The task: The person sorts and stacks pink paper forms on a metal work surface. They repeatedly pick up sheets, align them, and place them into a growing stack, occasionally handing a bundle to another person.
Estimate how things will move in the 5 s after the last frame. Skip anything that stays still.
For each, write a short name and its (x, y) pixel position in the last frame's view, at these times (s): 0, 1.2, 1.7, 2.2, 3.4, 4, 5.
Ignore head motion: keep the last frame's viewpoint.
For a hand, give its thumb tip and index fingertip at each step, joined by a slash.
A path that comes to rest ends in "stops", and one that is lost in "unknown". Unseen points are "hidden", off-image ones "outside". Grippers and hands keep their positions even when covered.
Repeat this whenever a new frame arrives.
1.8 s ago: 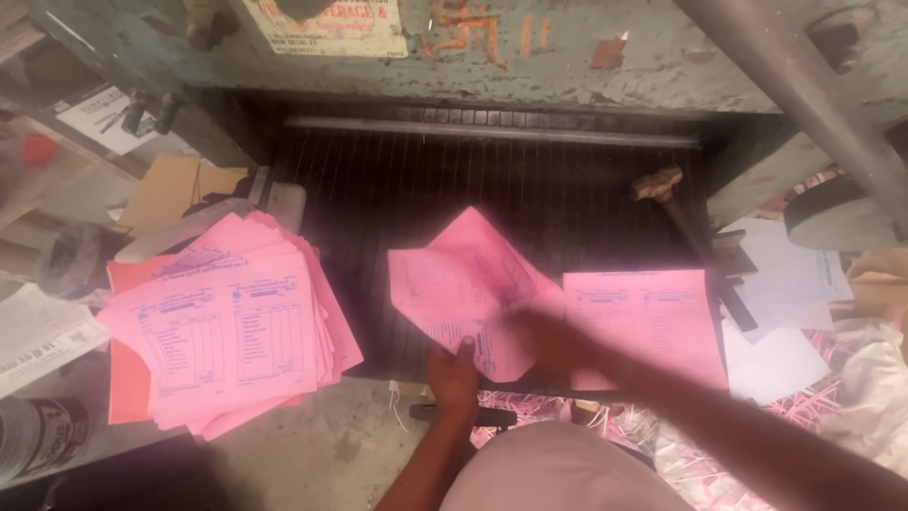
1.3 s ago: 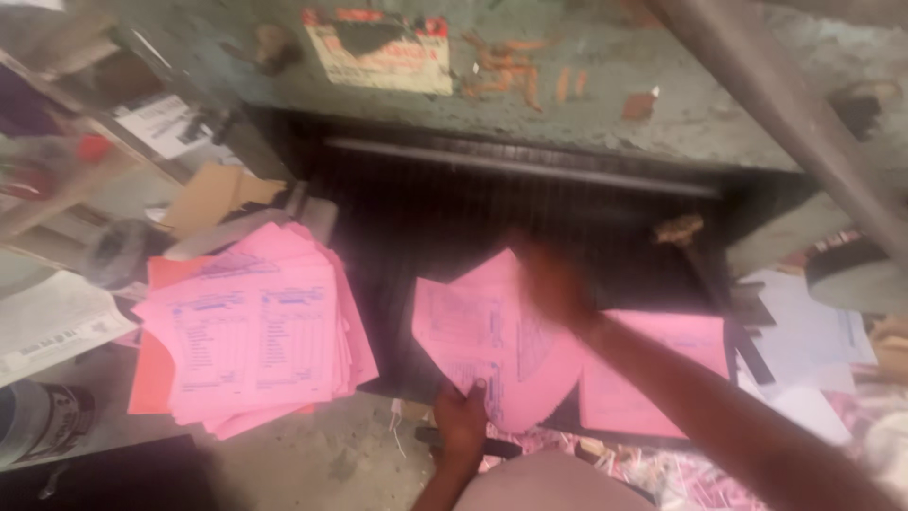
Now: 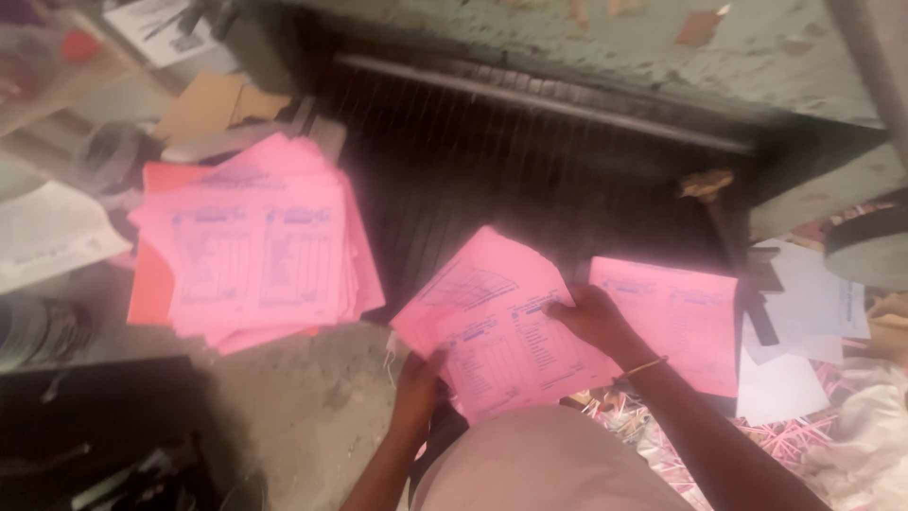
bundle of pink forms: (499, 324) (504, 276) (267, 241) hidden hidden hidden hidden
bundle of pink forms: (670, 321) (670, 321) (670, 321) (660, 331) (547, 293) (554, 332) (611, 301)
left hand: (437, 354)/(442, 354) (423, 322)/(414, 306) (313, 319)/(292, 311) (320, 352)/(300, 351) (474, 319)/(466, 303) (499, 318)/(501, 307) (545, 290)/(548, 262)
right hand: (552, 310)/(556, 306) (555, 287)/(551, 265) (351, 228)/(351, 207) (716, 336)/(751, 305) (593, 291)/(583, 278) (531, 322)/(526, 286) (609, 285)/(611, 269)

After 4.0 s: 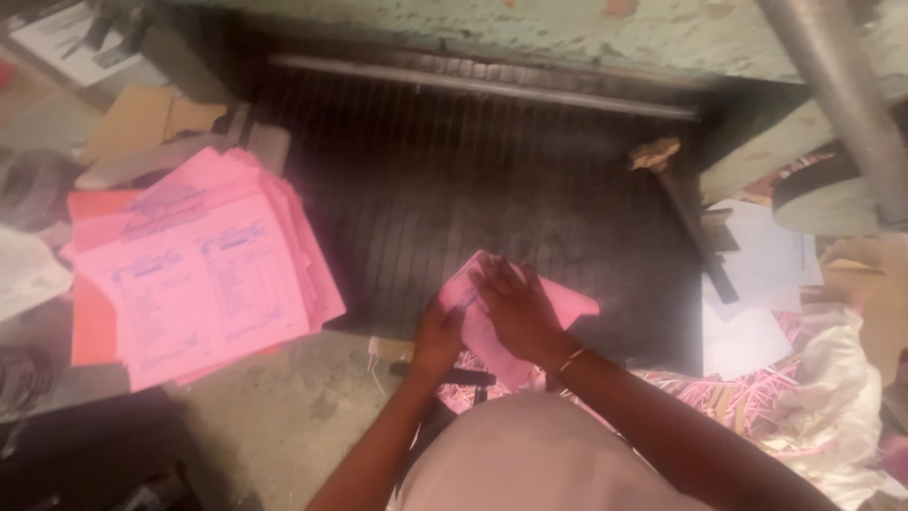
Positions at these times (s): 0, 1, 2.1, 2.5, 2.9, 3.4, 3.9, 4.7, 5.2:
bundle of pink forms: (508, 315) (569, 286) (520, 241) (515, 238) (506, 228) (511, 232) (513, 231) (508, 228) (448, 252)
left hand: (459, 305)/(460, 293) (494, 275)/(494, 246) (470, 292)/(455, 262) (564, 320)/(548, 270) (544, 282)/(540, 258) (552, 284)/(538, 245) (544, 281)/(534, 244) (525, 289)/(504, 233) (446, 239)/(408, 223)
right hand: (490, 306)/(480, 270) (555, 263)/(555, 247) (550, 286)/(547, 281) (566, 287)/(582, 296) (549, 260)/(562, 272) (549, 263)/(555, 275) (552, 261)/(565, 268) (533, 283)/(536, 278) (525, 321)/(527, 313)

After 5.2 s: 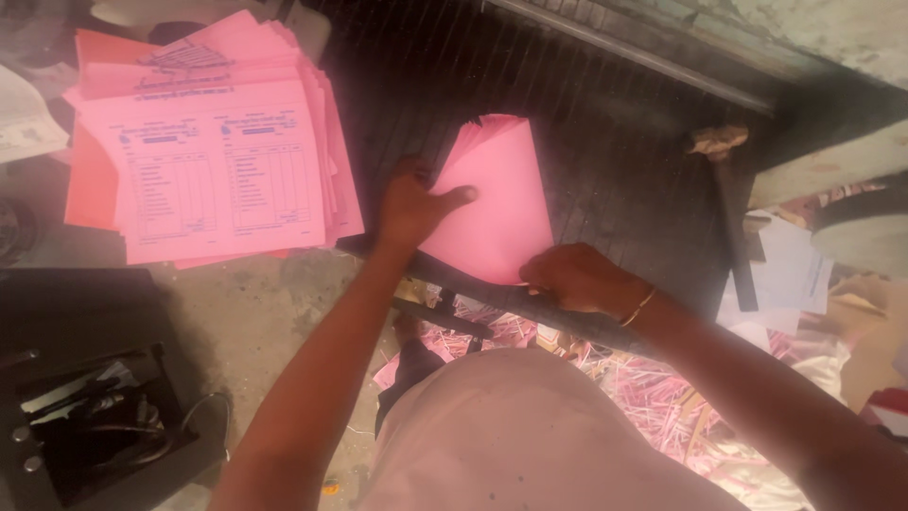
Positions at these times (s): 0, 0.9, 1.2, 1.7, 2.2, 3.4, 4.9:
bundle of pink forms: (491, 202) (476, 232) (469, 228) (475, 204) (474, 209) (491, 226) (505, 243)
left hand: (475, 190)/(436, 165) (447, 211)/(433, 214) (442, 211)/(428, 212) (445, 242)/(455, 250) (449, 244)/(453, 234) (466, 272)/(462, 270) (467, 278)/(482, 266)
right hand: (537, 292)/(540, 285) (454, 195)/(463, 140) (474, 211)/(467, 186) (485, 277)/(477, 241) (527, 187)/(513, 201) (561, 121)/(556, 127) (560, 165)/(628, 97)

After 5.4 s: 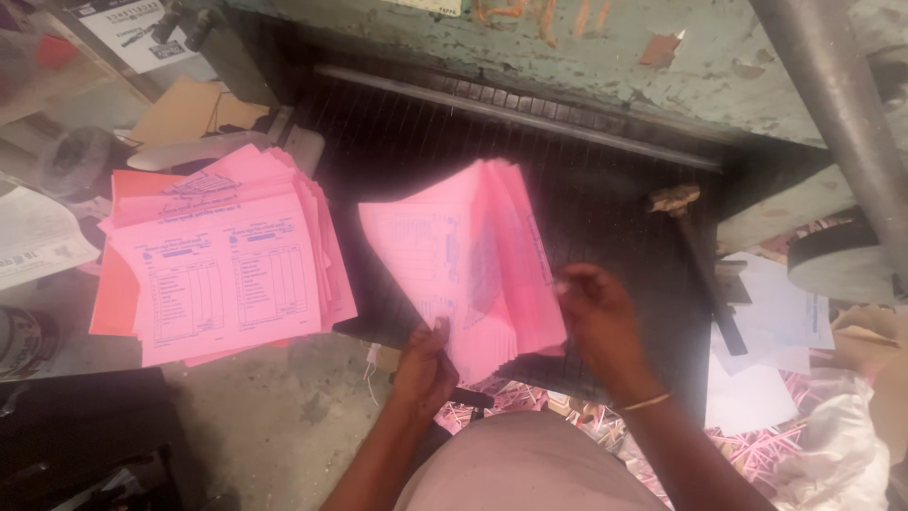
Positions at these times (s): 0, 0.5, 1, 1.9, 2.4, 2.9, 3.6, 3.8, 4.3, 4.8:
bundle of pink forms: (468, 267) (484, 272) (486, 304) (494, 278) (502, 307) (433, 275) (265, 267) (267, 271) hidden hidden
thick stack of pink forms: (227, 260) (227, 260) (227, 260) (227, 260) (227, 260) (227, 260) (250, 261) (249, 261) (457, 263) (484, 305)
left hand: (443, 318)/(452, 306) (478, 351)/(485, 356) (426, 341)/(412, 341) (435, 336)/(415, 302) (339, 353)/(318, 336) (290, 346)/(281, 332) (264, 335)/(275, 332) (277, 327)/(293, 323) (331, 367)/(375, 343) (463, 330)/(450, 333)
right hand: (559, 296)/(563, 281) (524, 321)/(519, 304) (584, 282)/(576, 277) (536, 306)/(538, 274) (531, 280)/(530, 274) (465, 230)/(462, 204) (322, 233)/(335, 206) (318, 238)/(316, 229) (502, 262)/(490, 267) (525, 308)/(535, 290)

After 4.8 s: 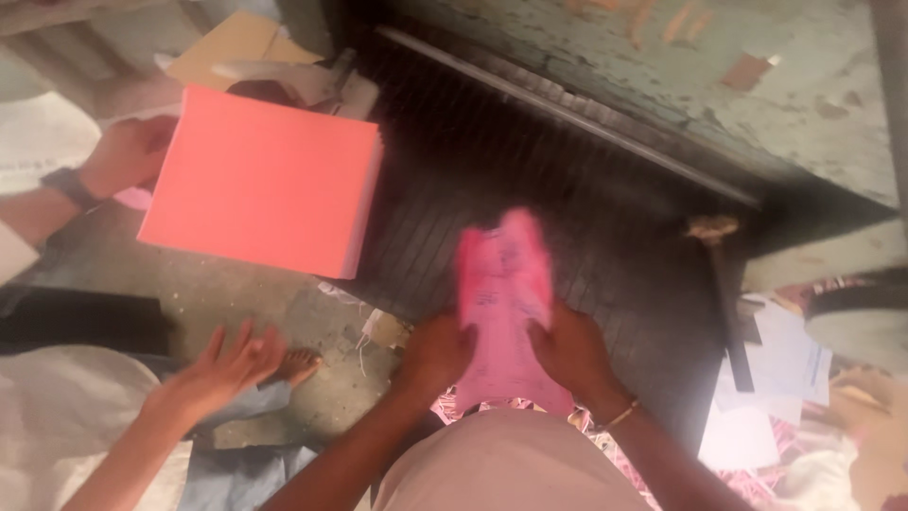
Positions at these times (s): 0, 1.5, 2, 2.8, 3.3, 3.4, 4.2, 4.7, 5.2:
thick stack of pink forms: (504, 305) (520, 250) (509, 262) (499, 300) (508, 310) (505, 313) (524, 271) (546, 256) (537, 262)
left hand: (477, 326)/(461, 327) (460, 286)/(450, 252) (461, 321)/(407, 236) (458, 358)/(414, 253) (485, 354)/(555, 280) (493, 347)/(565, 289) (475, 290)/(478, 246) (488, 319)/(472, 282) (491, 279)/(473, 244)
right hand: (542, 317)/(554, 301) (553, 282)/(555, 263) (560, 316)/(583, 264) (547, 373)/(585, 264) (539, 368)/(558, 287) (547, 355)/(549, 295) (582, 295)/(594, 300) (570, 314)/(568, 286) (559, 277)/(557, 262)

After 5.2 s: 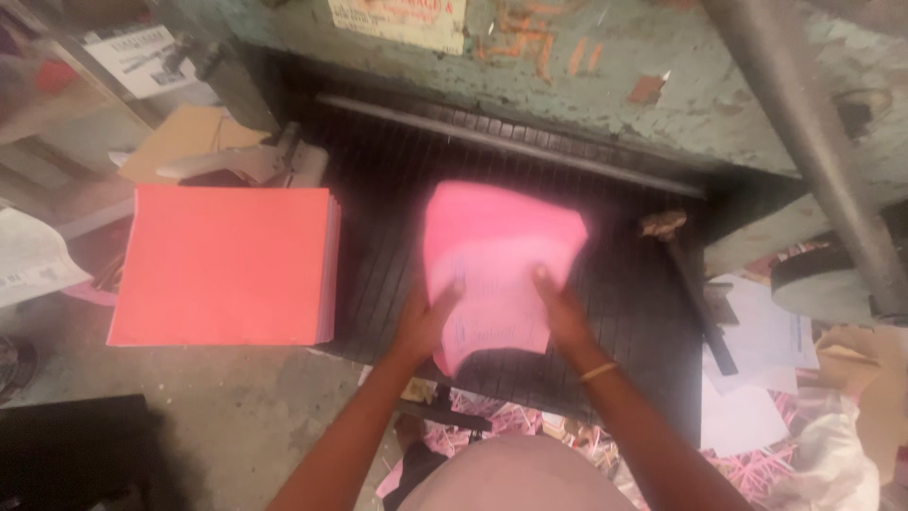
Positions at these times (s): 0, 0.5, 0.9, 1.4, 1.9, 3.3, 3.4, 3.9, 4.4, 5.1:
thick stack of pink forms: (499, 270) (531, 271) (510, 340) (533, 321) (523, 338) (546, 324) (499, 326) (559, 342) (531, 323) (540, 298)
left hand: (463, 294)/(441, 264) (478, 347)/(425, 272) (509, 375)/(458, 281) (468, 340)/(458, 328) (476, 385)/(435, 312) (456, 328)/(453, 319) (449, 330)/(448, 317) (497, 334)/(501, 322) (549, 325)/(529, 306) (554, 331)/(543, 304)
right hand: (525, 279)/(522, 265) (555, 325)/(556, 296) (551, 359)/(534, 261) (572, 320)/(587, 323) (581, 373)/(600, 323) (638, 350)/(643, 336) (707, 377)/(704, 359) (639, 368)/(609, 359) (604, 355)/(590, 340) (607, 374)/(608, 333)

